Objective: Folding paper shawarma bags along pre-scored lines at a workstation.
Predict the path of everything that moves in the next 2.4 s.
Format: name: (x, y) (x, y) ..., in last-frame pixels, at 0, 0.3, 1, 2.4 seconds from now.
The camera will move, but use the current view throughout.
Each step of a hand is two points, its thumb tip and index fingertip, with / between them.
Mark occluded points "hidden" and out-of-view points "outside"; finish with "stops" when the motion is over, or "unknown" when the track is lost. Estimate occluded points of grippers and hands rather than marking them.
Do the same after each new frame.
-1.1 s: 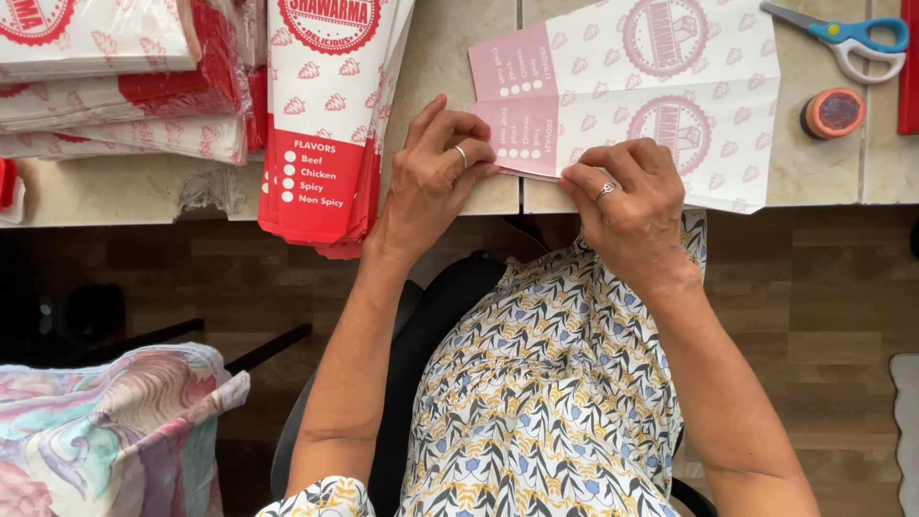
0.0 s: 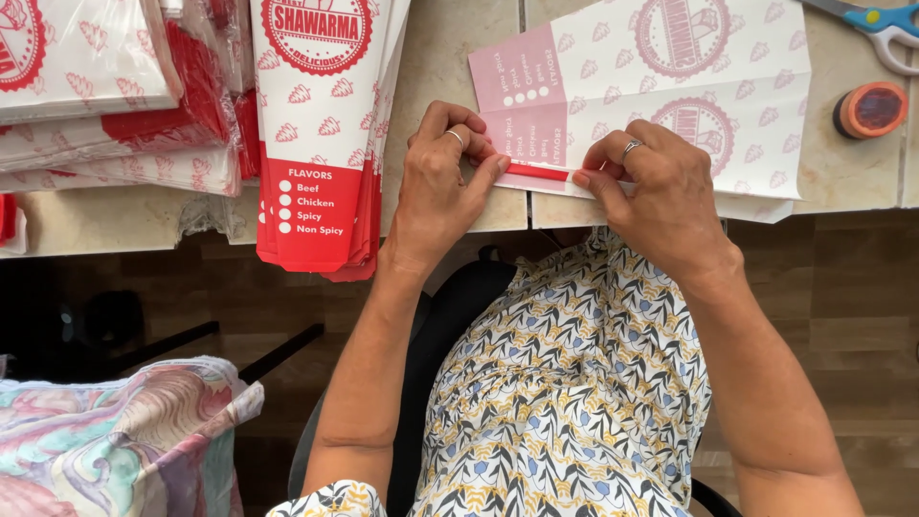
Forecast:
left hand: (506, 158)/(487, 163) (495, 155)/(497, 156) (530, 208)/(564, 174) (584, 272)/(636, 178)
right hand: (583, 171)/(593, 171) (581, 172)/(589, 167) (638, 178)/(656, 180) (673, 188)/(695, 180)

